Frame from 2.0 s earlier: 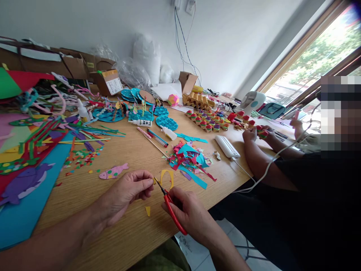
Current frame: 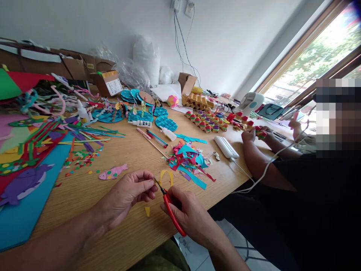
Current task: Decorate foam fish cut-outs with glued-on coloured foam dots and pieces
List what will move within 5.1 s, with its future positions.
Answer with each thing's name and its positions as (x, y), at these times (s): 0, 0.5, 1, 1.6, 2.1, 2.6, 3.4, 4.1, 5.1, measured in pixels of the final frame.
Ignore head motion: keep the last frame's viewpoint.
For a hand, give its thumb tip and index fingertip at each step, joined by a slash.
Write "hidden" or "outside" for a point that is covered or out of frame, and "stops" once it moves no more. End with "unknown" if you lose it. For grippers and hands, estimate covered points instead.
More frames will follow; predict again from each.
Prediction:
red-handled scissors: (169, 205) (169, 204) (169, 207) (170, 206) (170, 206) (169, 207) (171, 185) (167, 175) (162, 178)
small yellow foam piece: (155, 180) (154, 182) (154, 183) (153, 185) (154, 186) (152, 185) (153, 187) (153, 185) (151, 183)
right hand: (163, 202)/(170, 209) (162, 206)/(172, 211) (165, 205)/(171, 211) (165, 207)/(174, 211) (164, 207)/(174, 213) (166, 205)/(172, 209) (157, 192)/(164, 186) (153, 184)/(162, 175) (154, 184)/(158, 179)

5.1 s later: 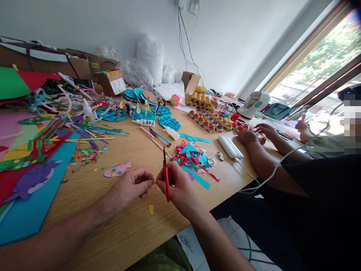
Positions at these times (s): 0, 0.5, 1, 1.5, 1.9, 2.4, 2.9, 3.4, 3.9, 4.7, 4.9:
red-handled scissors: (166, 176) (168, 187) (167, 200) (167, 199) (167, 200) (168, 205) (176, 193) (164, 163) (165, 159) (167, 153) (167, 153)
small yellow foam piece: (155, 181) (152, 176) (155, 175) (155, 174) (155, 175) (153, 180) (145, 172) (114, 159) (119, 158) stops
left hand: (158, 182)/(155, 186) (154, 178)/(152, 184) (155, 174)/(155, 178) (157, 174)/(157, 179) (157, 176)/(156, 181) (157, 181)/(157, 185) (147, 173)/(145, 177) (120, 161)/(115, 165) (124, 158)/(120, 164) (123, 158)/(119, 165) (117, 159)/(115, 165)
right hand: (158, 182)/(162, 178) (159, 187)/(165, 187) (158, 197)/(168, 203) (160, 195)/(168, 204) (159, 197)/(168, 205) (160, 204)/(169, 210) (168, 190)/(175, 196) (166, 164)/(170, 164) (147, 156)/(144, 160) (125, 158)/(122, 161) (127, 157)/(124, 159)

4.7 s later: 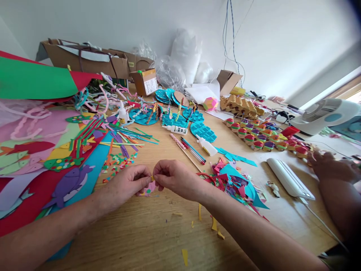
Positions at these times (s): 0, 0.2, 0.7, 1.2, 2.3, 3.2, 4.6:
small yellow foam piece: (152, 178) (153, 177) (149, 182) hidden hidden (147, 185) (148, 184)
left hand: (156, 180)/(150, 187) (150, 179)/(146, 185) (121, 204)/(140, 198) (122, 203)/(139, 197) (122, 202)/(139, 197) (122, 202)/(141, 196) (122, 197)/(136, 194)
right hand: (157, 179)/(153, 181) (159, 176)/(155, 179) (153, 180)/(150, 183) (151, 180)/(150, 184) (150, 178)/(149, 181) (151, 180)/(147, 184) (185, 223)/(187, 235)

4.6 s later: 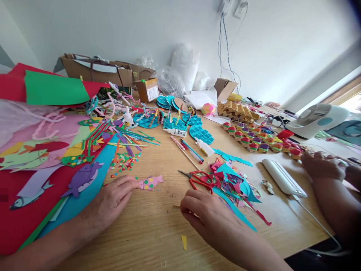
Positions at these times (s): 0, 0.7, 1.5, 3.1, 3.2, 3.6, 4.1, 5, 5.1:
small red foam dot: hidden hidden hidden hidden hidden (139, 153) (140, 158) (149, 156) (150, 156)
left hand: (129, 188)/(141, 187) (115, 163)/(119, 167) (127, 157)/(135, 160) (130, 159)/(133, 160) unknown
right hand: (184, 210)/(186, 220) (192, 240)/(189, 244) (192, 239)/(187, 243) (193, 219)/(188, 225) (192, 218)/(187, 223) (191, 218)/(188, 222) (172, 185)/(170, 189) (152, 158)/(148, 159) (153, 158)/(150, 159)

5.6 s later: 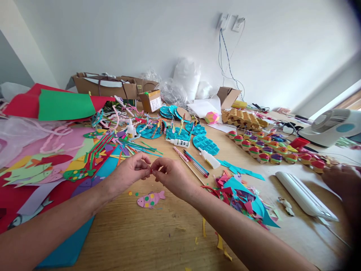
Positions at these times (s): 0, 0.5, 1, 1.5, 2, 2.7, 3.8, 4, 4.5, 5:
small red foam dot: (151, 171) (153, 172) (155, 170) (154, 171) (155, 172) (154, 173) (154, 179) (154, 182) (150, 198) hidden
left hand: (156, 171)/(151, 166) (157, 171)/(154, 167) (156, 172)/(155, 173) (157, 173)/(155, 176) (157, 174)/(154, 176) (154, 174)/(152, 177) (155, 182)/(152, 184) (154, 185)/(152, 186) (134, 209)/(139, 216) (133, 209)/(141, 212)
right hand: (155, 173)/(151, 175) (156, 174)/(154, 175) (155, 170)/(157, 172) (156, 172)/(156, 174) (157, 172)/(155, 173) (157, 173)/(155, 176) (160, 179)/(155, 183) (160, 182)/(154, 185) (153, 195)/(152, 198) (155, 196)/(152, 198)

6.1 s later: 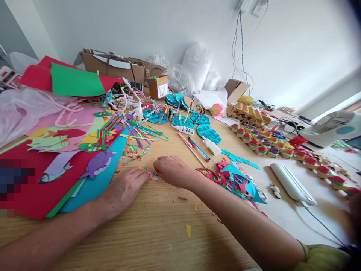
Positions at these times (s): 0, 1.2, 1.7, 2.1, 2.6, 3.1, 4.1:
right hand: (158, 170)/(158, 171) (161, 171)/(157, 174) (160, 171)/(157, 175) (161, 172)/(157, 174) (160, 171)/(157, 175) (161, 172)/(157, 175) (197, 217)/(197, 225)

